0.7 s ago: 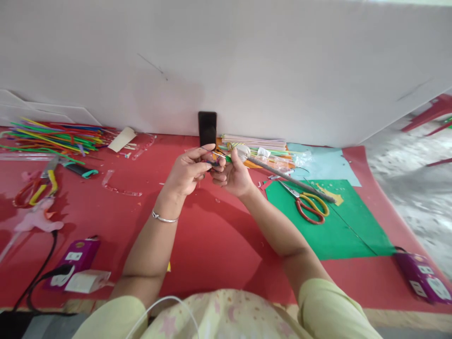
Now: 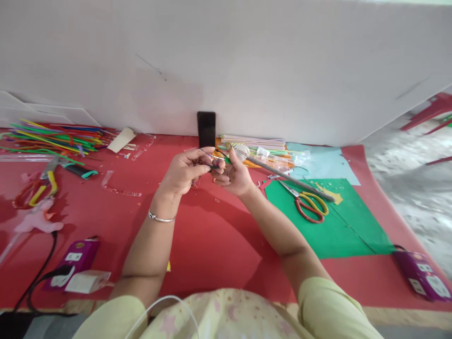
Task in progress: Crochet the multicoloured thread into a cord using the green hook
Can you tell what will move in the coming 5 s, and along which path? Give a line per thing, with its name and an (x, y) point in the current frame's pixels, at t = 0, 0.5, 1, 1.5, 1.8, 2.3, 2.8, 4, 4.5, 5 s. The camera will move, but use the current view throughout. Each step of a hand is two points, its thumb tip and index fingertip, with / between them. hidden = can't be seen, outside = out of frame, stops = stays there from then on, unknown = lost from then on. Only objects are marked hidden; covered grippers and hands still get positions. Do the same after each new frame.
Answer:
multicoloured crocheted thread cord: (215, 166) (215, 166) (216, 168) (215, 168) (213, 166) (211, 169) (220, 183) (217, 180) (208, 175) (212, 181)
left hand: (212, 170)/(214, 152) (210, 172)/(213, 154) (213, 174)/(216, 156) (211, 173)/(214, 154) (211, 168)/(210, 150) (209, 171)/(210, 152) (211, 172)/(213, 155) (212, 172)/(213, 153) (210, 169)/(211, 151) (212, 175)/(217, 162)
right hand: (229, 141)/(221, 166) (227, 146)/(219, 167) (226, 149)/(223, 170) (226, 146)/(219, 169) (227, 143)/(216, 168) (224, 146)/(214, 170) (223, 148)/(216, 172) (223, 147)/(215, 172) (225, 144)/(218, 170) (219, 157)/(223, 177)

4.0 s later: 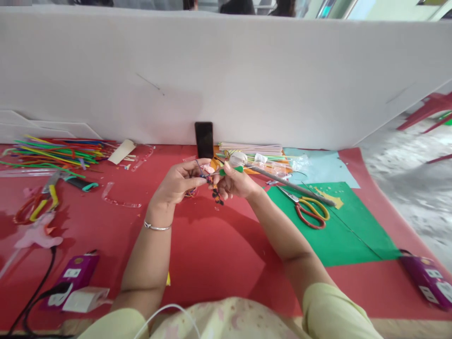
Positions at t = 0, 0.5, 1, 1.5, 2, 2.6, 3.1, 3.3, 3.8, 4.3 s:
green-handled crochet hook: (231, 170) (230, 170) (230, 173) (237, 173) (241, 177) (230, 192) (240, 178) (230, 174) stops
multicoloured crocheted thread cord: (215, 189) (205, 185) (210, 190) (214, 191) (213, 181) (207, 175) (209, 182) (204, 185) (204, 182) (208, 173)
left hand: (209, 182)/(210, 162) (208, 179)/(208, 160) (210, 185)/(215, 171) (211, 189)/(217, 175) (212, 182)/(213, 166) (203, 178)/(206, 164) (203, 184)/(209, 170) (207, 180)/(209, 165) (210, 176)/(208, 159) (212, 169)/(208, 151)
right hand: (219, 156)/(213, 181) (221, 153)/(215, 179) (216, 166)/(221, 186) (224, 175)/(222, 191) (220, 173)/(220, 187) (211, 188)/(206, 180) (220, 179)/(215, 190) (222, 164)/(214, 181) (225, 158)/(213, 170) (231, 151)/(218, 172)

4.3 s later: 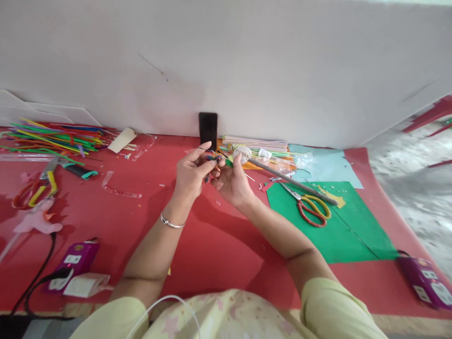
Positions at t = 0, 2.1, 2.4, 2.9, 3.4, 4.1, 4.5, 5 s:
green-handled crochet hook: (232, 166) (239, 170) (239, 173) (242, 168) (231, 166) (241, 171) (241, 176) (234, 166)
multicoloured crocheted thread cord: (212, 166) (205, 180) (202, 180) (205, 181) (208, 181) (204, 181) (200, 182) (213, 177)
left hand: (217, 162)/(213, 144) (213, 168)/(211, 151) (210, 170)/(211, 151) (213, 173)/(214, 154) (217, 161)/(209, 140) (211, 166)/(212, 150) (209, 169)/(212, 152) (217, 164)/(211, 144)
right hand: (237, 144)/(222, 165) (234, 170)/(216, 173) (230, 175)/(218, 174) (237, 161)/(221, 175) (236, 146)/(221, 168) (234, 170)/(220, 173) (225, 182)/(218, 173) (233, 150)/(213, 170)

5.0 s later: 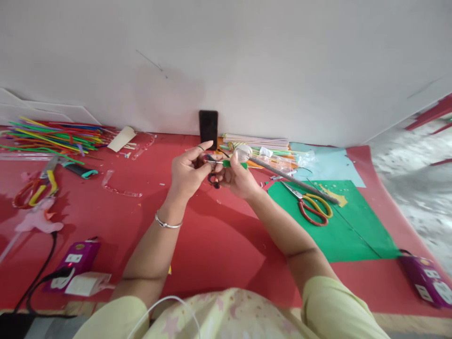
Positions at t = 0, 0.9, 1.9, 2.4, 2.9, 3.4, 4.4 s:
green-handled crochet hook: (235, 165) (237, 167) (237, 172) (236, 161) (242, 166) (249, 165) (245, 176)
multicoloured crocheted thread cord: (214, 176) (215, 171) (217, 167) (215, 176) (223, 187) (224, 183) (214, 168)
left hand: (217, 163)/(212, 143) (217, 156)/(208, 141) (222, 159)/(211, 138) (220, 169)/(217, 143) (220, 179)/(224, 159) (218, 181)/(224, 161) (211, 172)/(213, 156)
right hand: (235, 148)/(214, 168) (229, 157)/(216, 169) (224, 161)/(216, 168) (241, 141)/(225, 169) (231, 161)/(228, 180) (231, 164)/(226, 180) (225, 174)/(216, 176)

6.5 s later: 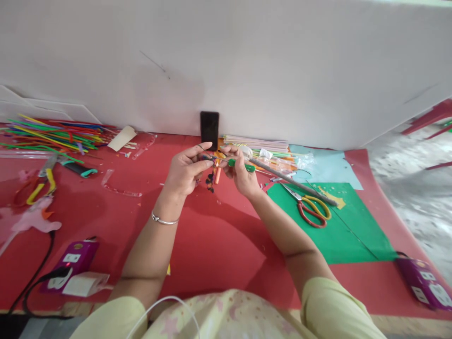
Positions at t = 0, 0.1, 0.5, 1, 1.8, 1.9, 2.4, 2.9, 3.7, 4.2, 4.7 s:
green-handled crochet hook: (242, 166) (242, 167) (244, 171) (245, 175) (234, 166) (237, 166) (243, 168) (248, 170) stops
multicoloured crocheted thread cord: (210, 176) (208, 178) (204, 185) (201, 185) (215, 163) (213, 164) (209, 179) (203, 182) (204, 185) (206, 182) (207, 182)
left hand: (215, 163)/(213, 146) (214, 164)/(213, 147) (210, 167)/(214, 151) (206, 169)/(214, 154) (221, 160)/(215, 142) (219, 163)/(217, 145) (213, 165)/(215, 150) (209, 170)/(215, 154) (205, 170)/(216, 155) (208, 167)/(212, 159) (210, 164)/(211, 159)
right hand: (238, 155)/(219, 160) (237, 160)/(220, 168) (235, 172)/(221, 173) (234, 178)/(222, 175) (238, 144)/(222, 164) (241, 144)/(221, 162) (235, 168)/(221, 169) (237, 171)/(225, 177) (237, 175)/(223, 176) (235, 165)/(221, 174) (235, 164)/(220, 171)

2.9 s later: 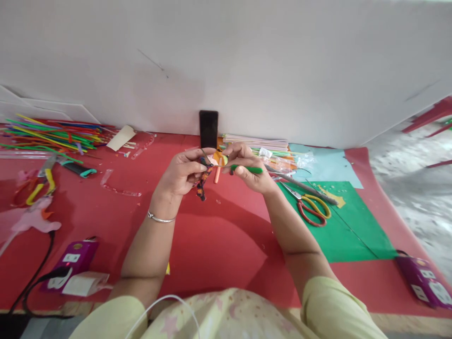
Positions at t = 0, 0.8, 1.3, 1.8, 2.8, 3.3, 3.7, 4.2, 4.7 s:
green-handled crochet hook: (246, 169) (247, 171) (245, 170) (245, 170) (242, 174) (240, 176) (242, 173) (241, 172) (241, 167)
multicoloured crocheted thread cord: (202, 182) (203, 184) (205, 182) (206, 182) (206, 181) (208, 180) stops
left hand: (208, 169)/(214, 153) (204, 169)/(215, 155) (207, 166)/(211, 158) (208, 163)/(210, 158) (210, 160)/(209, 157) (210, 159)/(210, 158) (210, 159)/(209, 158) (216, 159)/(212, 160) (214, 165)/(210, 165)
right hand: (236, 170)/(224, 176) (235, 174)/(222, 175) (234, 164)/(220, 173) (234, 163)/(219, 170) (226, 173)/(216, 169) (223, 176)/(215, 166) (227, 170)/(215, 168) (227, 167)/(217, 173) (233, 163)/(219, 173)

